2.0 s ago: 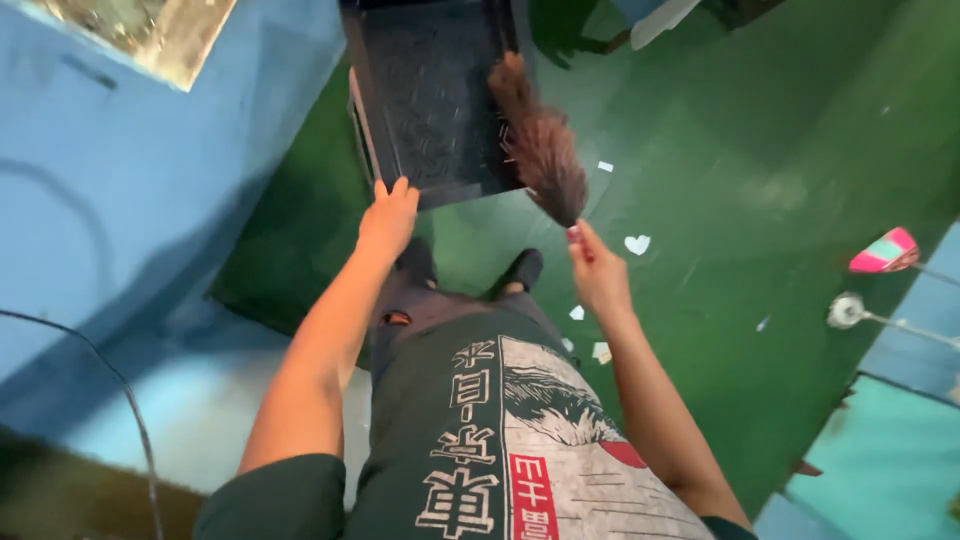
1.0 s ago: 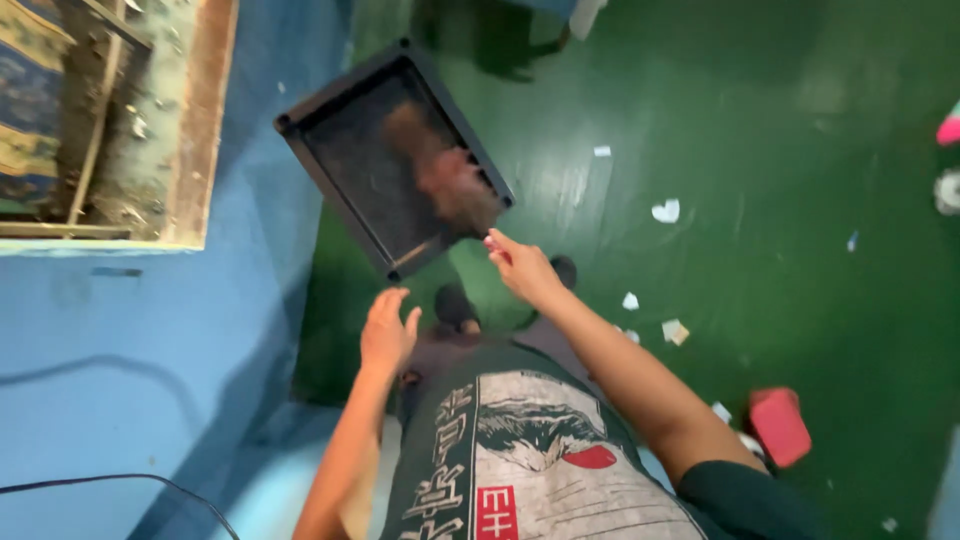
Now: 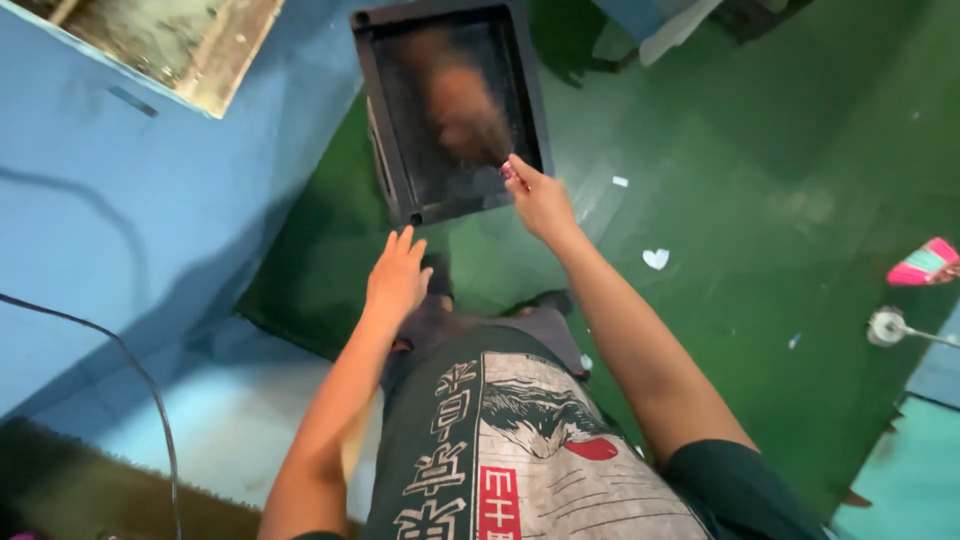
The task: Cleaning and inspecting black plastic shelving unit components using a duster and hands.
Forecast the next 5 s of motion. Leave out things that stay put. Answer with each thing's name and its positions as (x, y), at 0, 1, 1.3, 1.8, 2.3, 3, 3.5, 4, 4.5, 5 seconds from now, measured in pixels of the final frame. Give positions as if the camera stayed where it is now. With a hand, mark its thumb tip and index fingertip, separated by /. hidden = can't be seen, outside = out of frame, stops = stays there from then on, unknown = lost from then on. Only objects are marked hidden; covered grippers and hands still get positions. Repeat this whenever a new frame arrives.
brown feather duster with red handle: (470, 114) (553, 194) (592, 163) (468, 104) (327, 167) (316, 283) (324, 321) (285, 312) (327, 203) (446, 177)
left hand: (428, 273)/(420, 241) (525, 245)/(527, 219) (565, 246)/(554, 231) (520, 207)/(516, 207) (359, 261)/(330, 247) (371, 354)/(337, 337) (380, 395)/(348, 382) (313, 362)/(293, 352) (356, 293)/(346, 279) (315, 262)/(288, 232)
right hand: (512, 174)/(514, 151) (588, 270)/(589, 250) (617, 249)/(615, 233) (552, 233)/(552, 196) (585, 212)/(584, 189) (545, 242)/(530, 218) (533, 243)/(520, 231) (489, 251)/(476, 235) (453, 264)/(449, 247) (491, 260)/(499, 248)

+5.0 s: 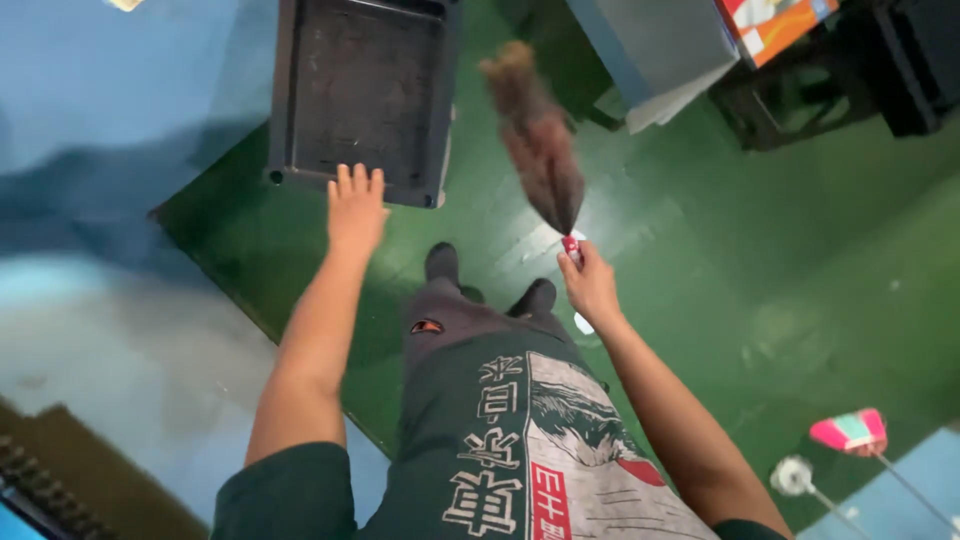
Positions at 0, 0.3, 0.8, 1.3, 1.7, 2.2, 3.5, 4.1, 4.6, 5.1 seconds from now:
brown feather duster with red handle: (545, 162) (506, 141) (429, 78) (355, 35) (360, 128) (413, 136) (453, 144) (378, 182) (358, 208) (381, 126)
left hand: (387, 207)/(372, 169) (372, 191)/(379, 177) (385, 202)/(391, 181) (388, 212)/(397, 189) (392, 219)/(394, 188) (392, 248)/(374, 215) (422, 212)/(416, 182) (373, 336)/(363, 314) (380, 334)/(372, 312) (423, 300)/(405, 283)
right hand: (563, 255)/(572, 247) (532, 237)/(537, 220) (462, 154)/(465, 132) (421, 110)/(417, 84) (438, 172)/(434, 156) (486, 166)/(487, 158) (500, 218)/(499, 203) (440, 239)/(437, 222) (442, 258)/(435, 237) (463, 166)/(452, 150)

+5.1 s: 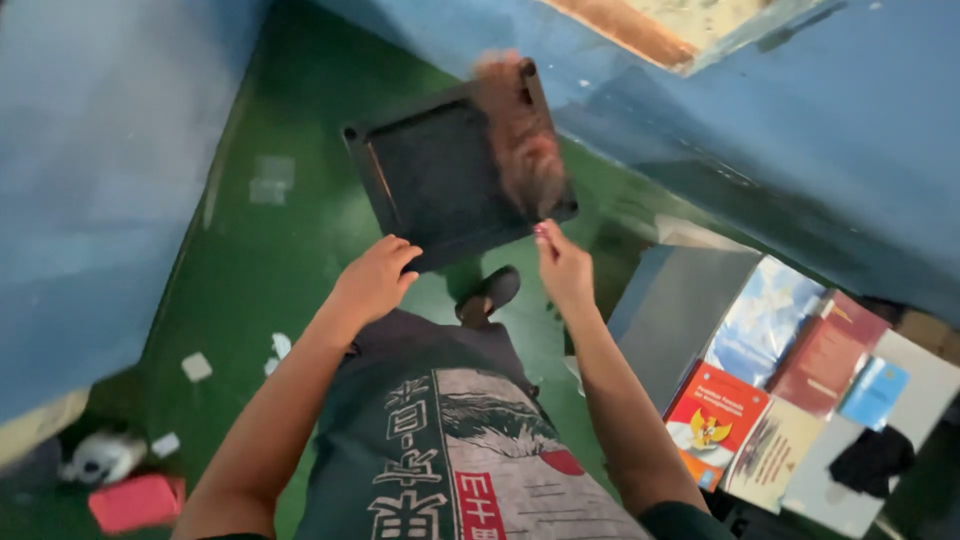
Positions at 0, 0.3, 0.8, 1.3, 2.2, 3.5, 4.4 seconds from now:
brown feather duster with red handle: (528, 158) (430, 216) (488, 251) (344, 286) (379, 254) (526, 149) (470, 179)
left hand: (415, 279)/(418, 255) (436, 309)/(433, 278) (401, 362)/(397, 328) (289, 471)/(286, 440) (286, 539)/(278, 509) (319, 317)/(332, 290) (307, 185)/(330, 173)
right hand: (540, 240)/(545, 223) (507, 250)/(505, 232) (557, 295)/(556, 276) (417, 363)/(423, 335) (413, 326)/(416, 311) (494, 213)/(498, 203) (422, 239)/(428, 233)

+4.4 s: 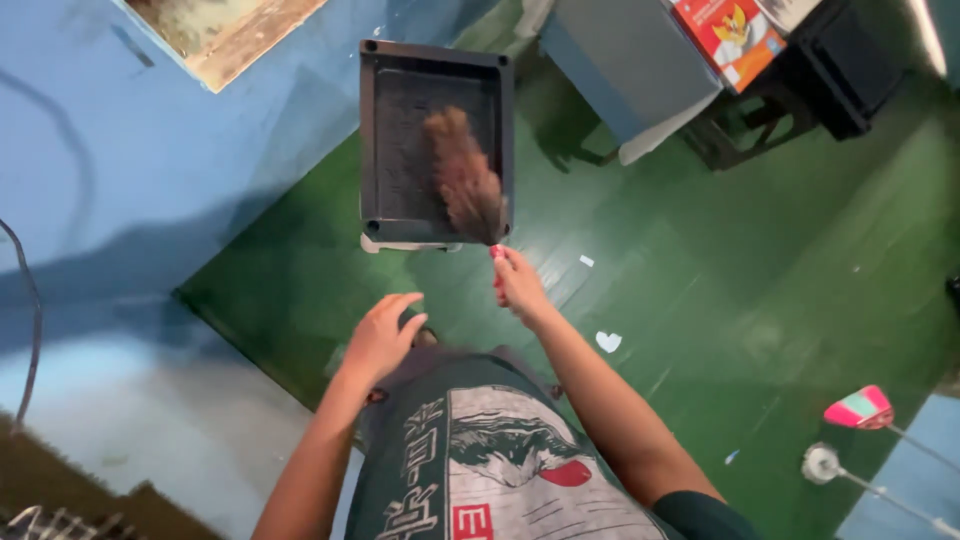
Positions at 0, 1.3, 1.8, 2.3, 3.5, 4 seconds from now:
brown feather duster with red handle: (470, 189) (475, 154) (462, 114) (458, 89) (343, 123) (575, 121)
left hand: (422, 317)/(419, 295) (389, 137)/(412, 125) (375, 131)/(391, 113) (385, 133)/(390, 109) (323, 210)/(312, 193) (503, 193)/(500, 177)
right hand: (497, 255)/(492, 248) (541, 254)/(535, 249) (558, 233)/(554, 228) (568, 245)/(566, 236) (498, 249)/(499, 227) (616, 273)/(610, 265)

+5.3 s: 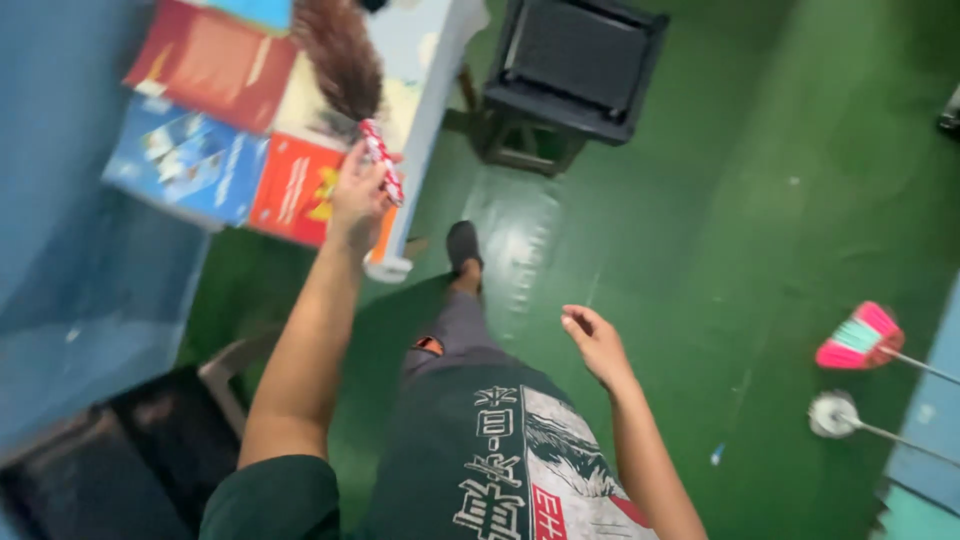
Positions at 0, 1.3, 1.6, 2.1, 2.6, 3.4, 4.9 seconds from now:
brown feather duster with red handle: (345, 67) (358, 76) (355, 97) (543, 123) (730, 132) (707, 152) outside
black perforated plastic shelf panel: (578, 60) (578, 60) (578, 60) (578, 60) (644, 123) (633, 138) outside
left hand: (380, 166)/(374, 137) (425, 207)/(413, 189) (408, 175)/(380, 162) (594, 219)/(582, 203) (593, 164)/(600, 134) (591, 172)/(594, 168) outside
right hand: (565, 320)/(565, 310) (580, 238)/(581, 229) (560, 229)/(559, 220) (587, 210)/(582, 189) (724, 221)/(730, 224) (712, 226)/(718, 236) outside

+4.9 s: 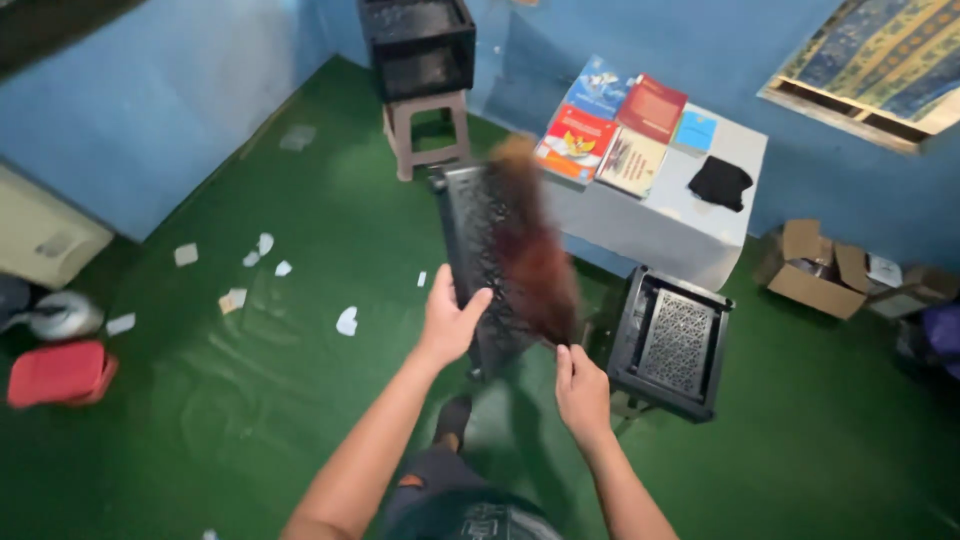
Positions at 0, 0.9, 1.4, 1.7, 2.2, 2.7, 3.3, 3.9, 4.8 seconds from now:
brown feather duster with red handle: (535, 267) (438, 307) (431, 303) (458, 257) (559, 275) (582, 288) (511, 295) (619, 344) (716, 393)
black perforated plastic shelf panel: (483, 267) (414, 323) (355, 270) (398, 282) (432, 305) (470, 291) (466, 266) (601, 299) (711, 349)
left hand: (486, 287)/(476, 267) (402, 340)/(391, 316) (354, 288)/(339, 271) (403, 299)/(388, 278) (388, 341)/(411, 336) (431, 316)/(437, 293) (443, 302)/(428, 266) (560, 321)/(561, 283) (664, 364)/(659, 326)
right hand: (563, 347)/(569, 366) (487, 373)/(495, 382) (455, 379)/(461, 393) (455, 336)/(459, 352) (518, 329)/(518, 330) (526, 367)/(530, 369) (502, 377)/(513, 368) (588, 429)/(595, 425) (691, 477)/(695, 472)

